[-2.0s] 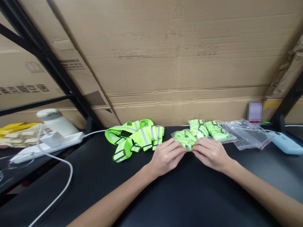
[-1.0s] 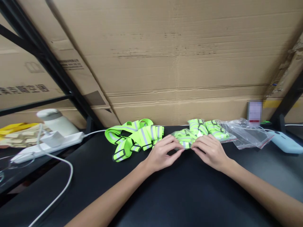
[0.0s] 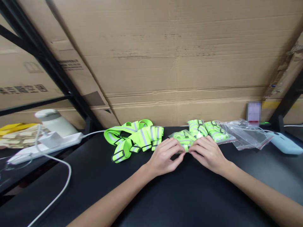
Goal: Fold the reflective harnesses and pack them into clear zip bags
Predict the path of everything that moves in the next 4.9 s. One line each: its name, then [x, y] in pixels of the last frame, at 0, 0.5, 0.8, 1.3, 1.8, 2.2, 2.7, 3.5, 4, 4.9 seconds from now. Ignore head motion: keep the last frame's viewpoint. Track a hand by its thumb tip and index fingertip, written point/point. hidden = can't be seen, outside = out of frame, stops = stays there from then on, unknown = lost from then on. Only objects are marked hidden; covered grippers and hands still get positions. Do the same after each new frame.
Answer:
clear zip bag with folded green harness: [183, 139] [183, 139] [182, 139] [182, 139] [181, 139] [180, 139] [180, 139] [183, 139] [184, 138] [189, 139]
left hand: [184, 152]/[185, 152] [183, 150]/[184, 151] [185, 151]/[185, 151] [185, 152]/[185, 150] [185, 152]/[186, 151] [184, 150]/[185, 151] [186, 151]/[186, 152] [182, 150]/[181, 151] [179, 147]/[181, 149] [183, 150]/[186, 139]
right hand: [192, 150]/[191, 152] [193, 149]/[192, 151] [192, 149]/[191, 152] [193, 149]/[192, 152] [194, 149]/[191, 152] [194, 149]/[193, 152] [193, 150]/[192, 153] [195, 147]/[193, 149] [196, 144]/[195, 146] [200, 138]/[197, 133]

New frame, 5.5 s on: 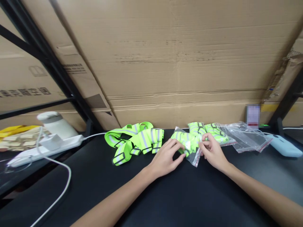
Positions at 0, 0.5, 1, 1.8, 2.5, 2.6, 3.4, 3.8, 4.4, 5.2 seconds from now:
clear zip bag with folded green harness: [187, 144] [188, 145] [179, 137] [179, 136] [180, 130] stops
neon green reflective harness with black buckle: [148, 140] [148, 140] [148, 140] [148, 140] [148, 140] [148, 139] [151, 139] [151, 128] [170, 137] [187, 157]
left hand: [184, 154]/[185, 152] [181, 148]/[182, 159] [178, 141]/[172, 131] [181, 144]/[173, 138] [157, 143]/[152, 138] [156, 150]/[152, 137] [158, 142]/[152, 132] [153, 130]/[147, 120] [169, 141]/[167, 127] [187, 166]/[185, 138]
right hand: [199, 142]/[203, 143] [196, 156]/[191, 158] [187, 167]/[182, 155] [187, 163]/[183, 156] [189, 163]/[185, 156] [188, 165]/[183, 157] [188, 166]/[184, 160] [189, 166]/[184, 160] [189, 158]/[192, 143] [196, 145]/[199, 156]

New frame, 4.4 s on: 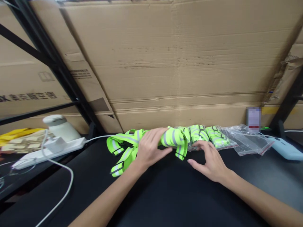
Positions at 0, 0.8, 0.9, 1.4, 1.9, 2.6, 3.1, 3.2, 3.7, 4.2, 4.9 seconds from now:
neon green reflective harness with black buckle: [171, 140] [189, 160] [188, 159] [187, 156] [190, 162] [191, 162] [191, 162] [191, 162] [192, 161] [196, 162] [212, 135]
left hand: [170, 144]/[168, 130] [188, 168]/[186, 141] [186, 160]/[184, 139] [180, 141]/[173, 138] [186, 150]/[179, 141] [185, 154]/[182, 143] [181, 141]/[176, 152] [181, 141]/[177, 152] [180, 141]/[181, 147] [184, 156]/[191, 147] [192, 173]/[201, 167]
right hand: [190, 161]/[193, 146] [197, 148]/[200, 159] [198, 146]/[203, 166] [191, 165]/[191, 139] [197, 145]/[205, 157] [194, 152]/[195, 139] [202, 144]/[202, 131] [202, 142]/[202, 134] [196, 150]/[196, 143] [194, 151]/[190, 148] [214, 112]/[216, 111]

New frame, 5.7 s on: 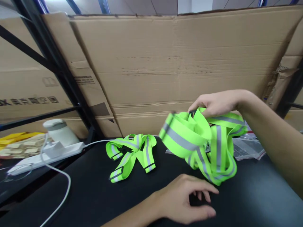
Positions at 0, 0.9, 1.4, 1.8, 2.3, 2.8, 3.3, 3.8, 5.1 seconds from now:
neon green reflective harness with black buckle: [207, 142] [180, 143] [197, 148] [196, 151] [195, 149] [195, 153] [195, 160] [197, 182] [200, 186]
right hand: [197, 123]/[191, 122] [195, 132]/[190, 130] [196, 164]/[195, 160] [207, 166]/[208, 157] [212, 154]/[212, 154] [215, 165]/[216, 163] [232, 178]/[229, 174] [217, 172]/[214, 170] [202, 163]/[199, 164]

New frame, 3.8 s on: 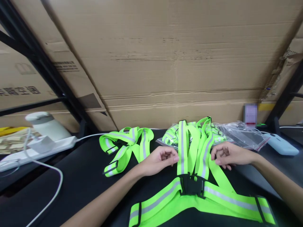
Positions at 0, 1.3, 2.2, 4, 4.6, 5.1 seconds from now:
neon green reflective harness with black buckle: [196, 175] [199, 178] [198, 175] [191, 163] [190, 166] [193, 165]
left hand: [180, 159]/[177, 164] [189, 162]/[186, 164] [189, 164]/[182, 156] [182, 150]/[184, 150] [176, 159]/[163, 161] [159, 198]/[159, 176]
right hand: [216, 165]/[213, 162] [201, 155]/[198, 157] [200, 153]/[199, 149] unknown

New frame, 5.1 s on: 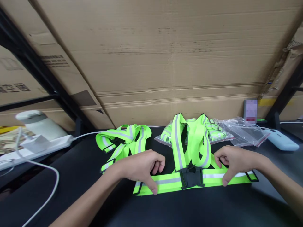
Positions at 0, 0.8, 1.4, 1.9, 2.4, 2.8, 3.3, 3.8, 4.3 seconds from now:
left hand: [157, 196]/[158, 174] [137, 189]/[140, 185] [148, 175]/[149, 174] [160, 187]/[164, 176] [189, 166]/[187, 162] [199, 173]/[199, 172] [203, 185]/[201, 186] [190, 168]/[193, 172] [193, 193]/[192, 174]
right hand: [227, 189]/[224, 168] [243, 180]/[235, 166] [251, 169]/[247, 168] [237, 173]/[221, 165] [221, 162]/[215, 160] [211, 157]/[206, 164] [208, 162]/[204, 167] [195, 179]/[189, 184] [197, 187]/[194, 181]

